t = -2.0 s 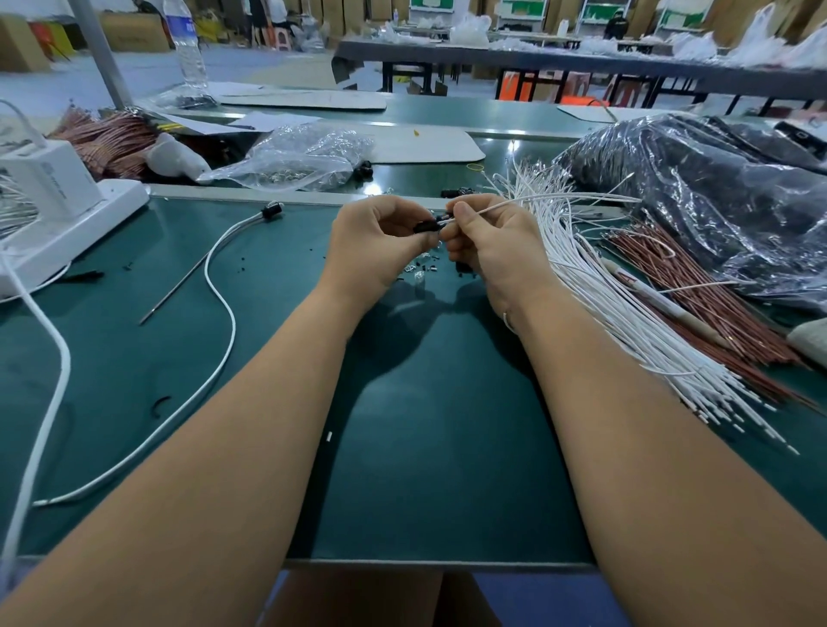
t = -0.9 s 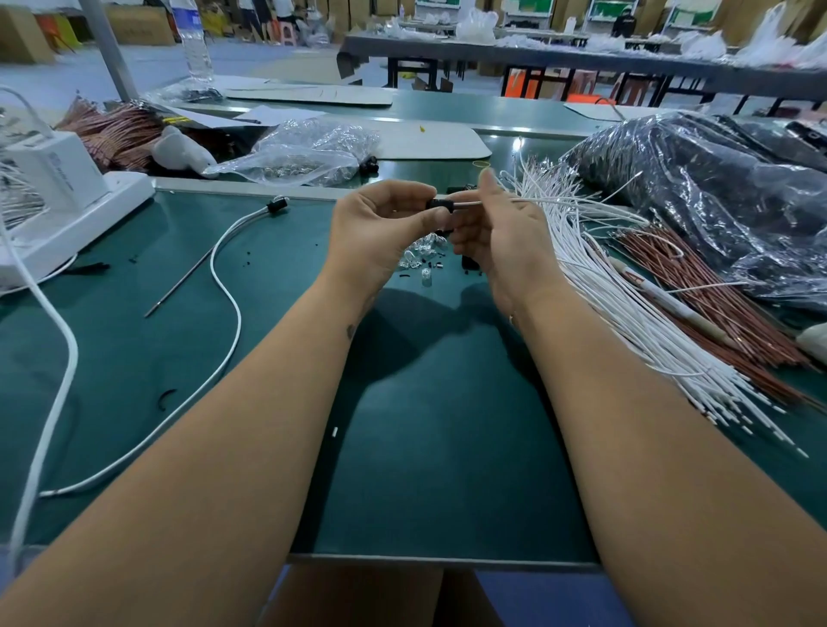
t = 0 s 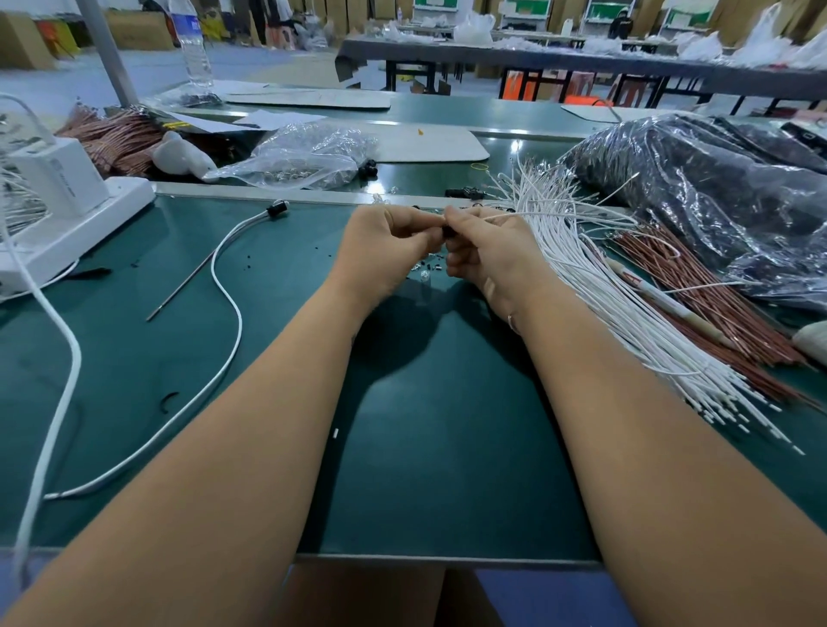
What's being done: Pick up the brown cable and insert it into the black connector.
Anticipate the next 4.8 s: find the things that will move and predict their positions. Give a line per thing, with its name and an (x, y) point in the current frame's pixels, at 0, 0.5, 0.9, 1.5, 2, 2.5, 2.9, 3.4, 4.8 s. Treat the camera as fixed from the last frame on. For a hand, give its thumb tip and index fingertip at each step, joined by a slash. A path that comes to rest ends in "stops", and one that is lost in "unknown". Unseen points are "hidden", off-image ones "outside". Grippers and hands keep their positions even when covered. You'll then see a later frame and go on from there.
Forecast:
black connector: (447, 230) (479, 211) (476, 208) (466, 212) (438, 224) (439, 219) (439, 221) (438, 220) (435, 230)
white cable: (510, 215) (416, 214) (394, 215) (329, 239) (322, 270) (318, 268) (318, 267) (303, 255) (293, 267)
left hand: (436, 238)/(445, 218) (341, 222)/(352, 203) (374, 214)/(382, 218) (379, 225)/(390, 228) (427, 223)/(430, 226) (419, 218)/(424, 223) (420, 220)/(424, 226) (418, 220)/(419, 225) (428, 229)/(427, 235)
right hand: (442, 212)/(442, 227) (482, 200)/(481, 206) (476, 198)/(475, 209) (468, 203)/(468, 209) (442, 215)/(445, 219) (459, 214)/(456, 211) (462, 220)/(459, 214) (461, 218)/(459, 217) (442, 227)/(438, 223)

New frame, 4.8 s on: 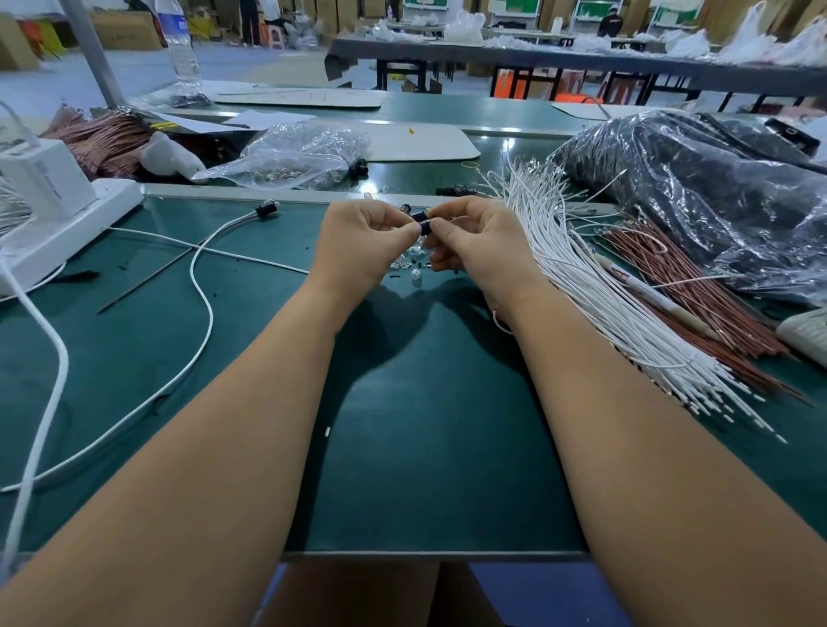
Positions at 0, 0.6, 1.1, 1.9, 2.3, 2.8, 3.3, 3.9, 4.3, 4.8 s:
black connector: (425, 228) (438, 224) (445, 237) (432, 223) (414, 198) (403, 186) (419, 200) (430, 223) (433, 231) (431, 219)
brown cable: hidden hidden hidden (523, 180) (540, 189) (504, 171) (481, 202) (508, 198) (513, 193) (497, 198)
left hand: (419, 227)/(418, 233) (425, 223)/(431, 231) (428, 233)/(428, 244) (415, 223)/(419, 234) (400, 201)/(402, 211) (385, 194)/(393, 199) (406, 206)/(407, 213) (413, 223)/(417, 227) (416, 225)/(418, 230) (413, 218)/(416, 223)
right hand: (433, 225)/(429, 221) (521, 186)/(509, 180) unknown

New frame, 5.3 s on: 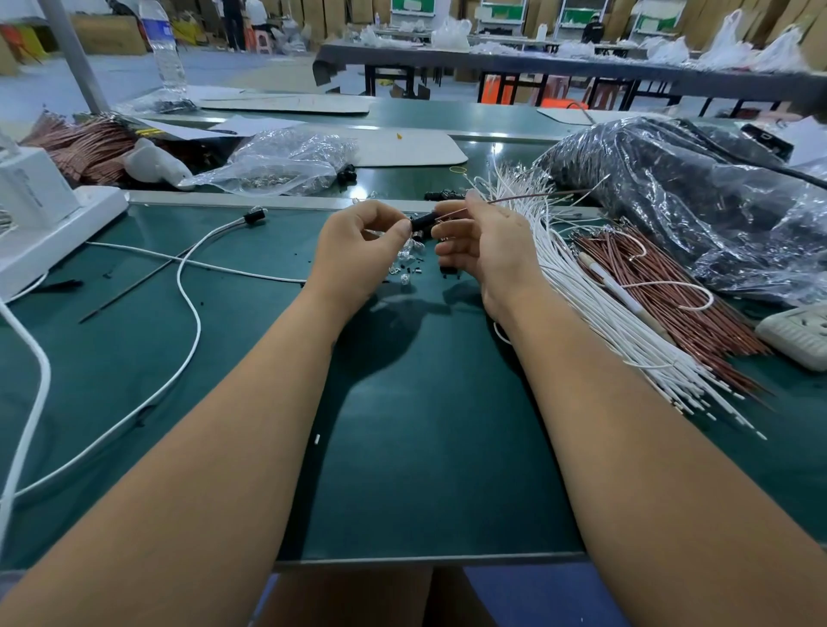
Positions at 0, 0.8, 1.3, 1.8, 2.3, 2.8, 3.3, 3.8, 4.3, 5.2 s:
black connector: (423, 222) (475, 204) (419, 227) (422, 222) (420, 223) (421, 223) (418, 224) (417, 220) (415, 229) (407, 224)
white cable: (271, 278) (288, 241) (271, 259) (272, 258) (271, 259) (271, 261) stops
brown cable: (472, 207) (385, 220) (336, 264) (330, 271) (325, 273) (325, 274) (323, 279) (320, 275) (313, 284) (304, 283)
left hand: (405, 223)/(408, 229) (348, 221)/(347, 231) (406, 231)/(410, 228) (403, 227)/(405, 229) (406, 229)/(405, 236) (406, 232)/(406, 244) (403, 231)/(407, 251) (401, 227)/(400, 246) (394, 239)/(406, 247) (397, 234)/(393, 250)
right hand: (465, 194)/(435, 212) (477, 198)/(473, 205) (415, 230)/(412, 218) (440, 209)/(440, 221) (437, 219)/(432, 220) (441, 217)/(437, 219) (435, 219)/(431, 222) (432, 214)/(438, 223) (416, 232)/(430, 235) (443, 217)/(433, 231)

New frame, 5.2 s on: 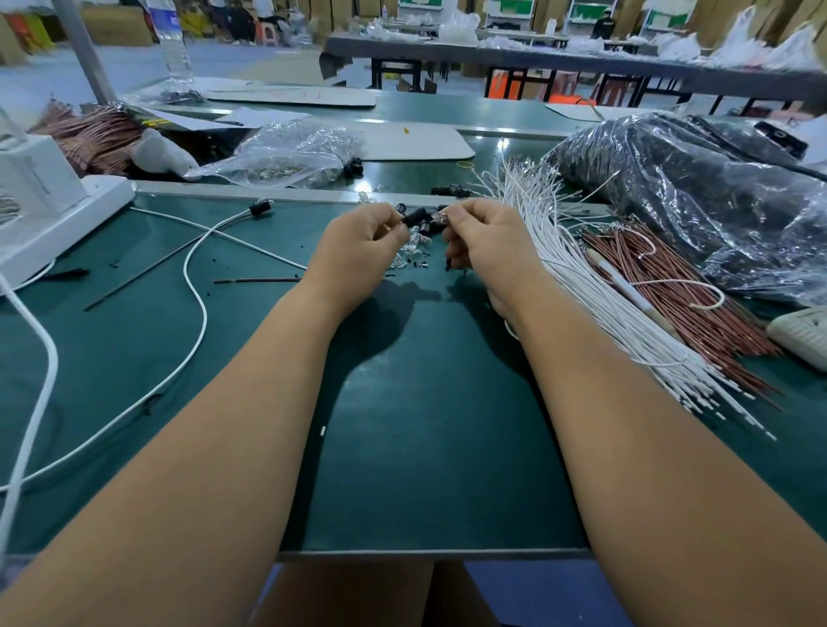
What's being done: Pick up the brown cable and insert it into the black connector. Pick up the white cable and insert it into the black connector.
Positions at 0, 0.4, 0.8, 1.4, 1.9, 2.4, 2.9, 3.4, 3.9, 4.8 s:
black connector: (415, 217) (423, 224) (428, 229) (429, 232) (429, 237) (426, 237) (429, 220) (499, 155) (244, 134) (238, 178)
white cable: (278, 257) (279, 258) (277, 257) (280, 255) (280, 256) (281, 260) (278, 252) (333, 196) (83, 186) (150, 280)
brown cable: (310, 275) (311, 276) (312, 275) (314, 274) (312, 276) (311, 276) (315, 268) (341, 202) (269, 222) (151, 255)
left hand: (404, 227)/(400, 243) (410, 236)/(410, 249) (416, 237)/(416, 254) (417, 240)/(412, 258) (416, 240)/(415, 262) (415, 241)/(411, 264) (415, 226)/(415, 240) (379, 151)/(382, 175) (152, 138)/(160, 154) (300, 195)/(317, 186)
right hand: (451, 211)/(441, 224) (451, 212)/(442, 225) (444, 216)/(446, 223) (445, 221)/(445, 226) (441, 229)/(443, 233) (433, 227)/(440, 236) (441, 212)/(439, 214) (475, 184)/(514, 162) (445, 214)/(454, 171) (474, 213)/(457, 203)

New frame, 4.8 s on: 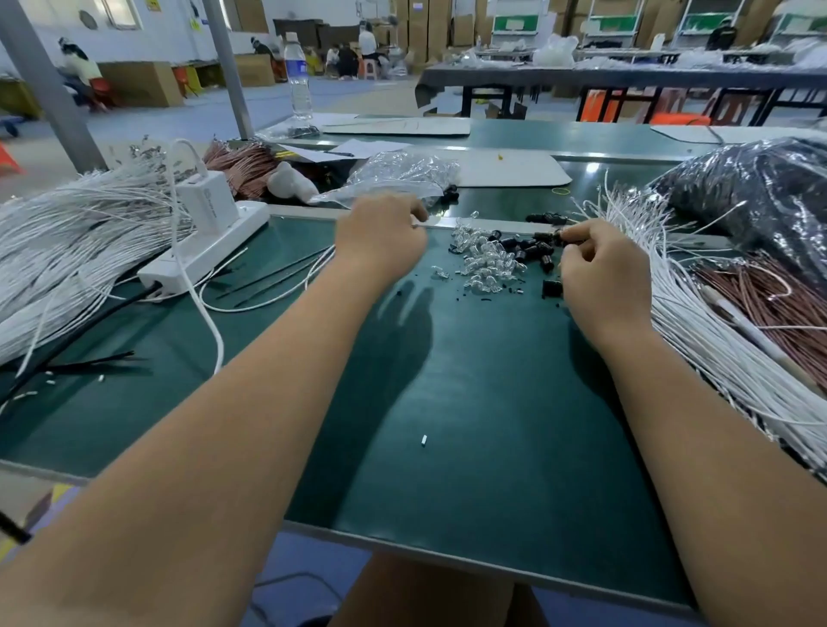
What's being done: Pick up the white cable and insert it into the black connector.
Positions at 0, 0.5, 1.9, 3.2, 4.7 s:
black connector: (364, 209) (359, 226) stops
white cable: hidden hidden (611, 253) (532, 287) (588, 254)
left hand: (410, 224)/(424, 216) (475, 263)/(500, 262) (530, 260)/(556, 257) (489, 226)/(507, 221) (541, 277)/(572, 288)
right hand: (576, 246)/(558, 235) (642, 285)/(631, 281) (620, 242)/(624, 251) (534, 285)/(539, 300) (601, 212)/(588, 247)

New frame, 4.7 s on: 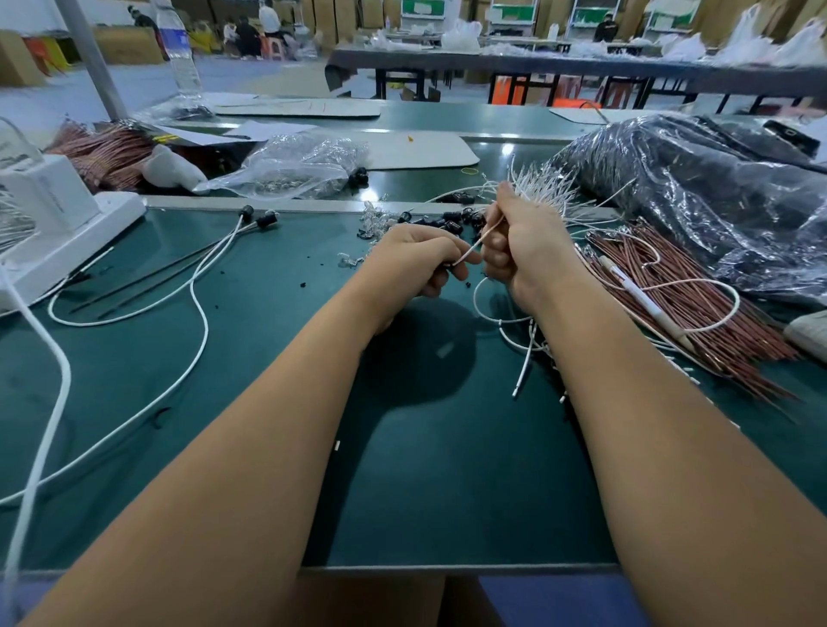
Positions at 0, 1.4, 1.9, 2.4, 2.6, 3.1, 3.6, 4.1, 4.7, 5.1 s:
white cable: (491, 229) (498, 196) (502, 195) (499, 197) (498, 197) (499, 198) (498, 198) (498, 201) stops
black connector: (446, 266) (391, 237) (397, 215) (410, 216) (406, 216) (405, 213) (411, 218) (431, 226) (432, 225) (428, 232)
left hand: (448, 255)/(478, 264) (390, 217)/(425, 224) (394, 210)/(387, 200) (403, 218)/(390, 195) (400, 218)/(385, 201) (409, 224)/(397, 198) (417, 229)/(402, 201) (436, 238)/(423, 210) (434, 235)/(418, 197) (434, 246)/(424, 205)
right hand: (500, 185)/(489, 221) (455, 207)/(456, 211) (458, 206)/(459, 211) (453, 211)/(454, 216) (454, 213)/(455, 217) (453, 214)/(453, 218) (450, 213)/(453, 218) (444, 216)/(449, 221) (462, 187)/(430, 197) (448, 223)/(455, 215)

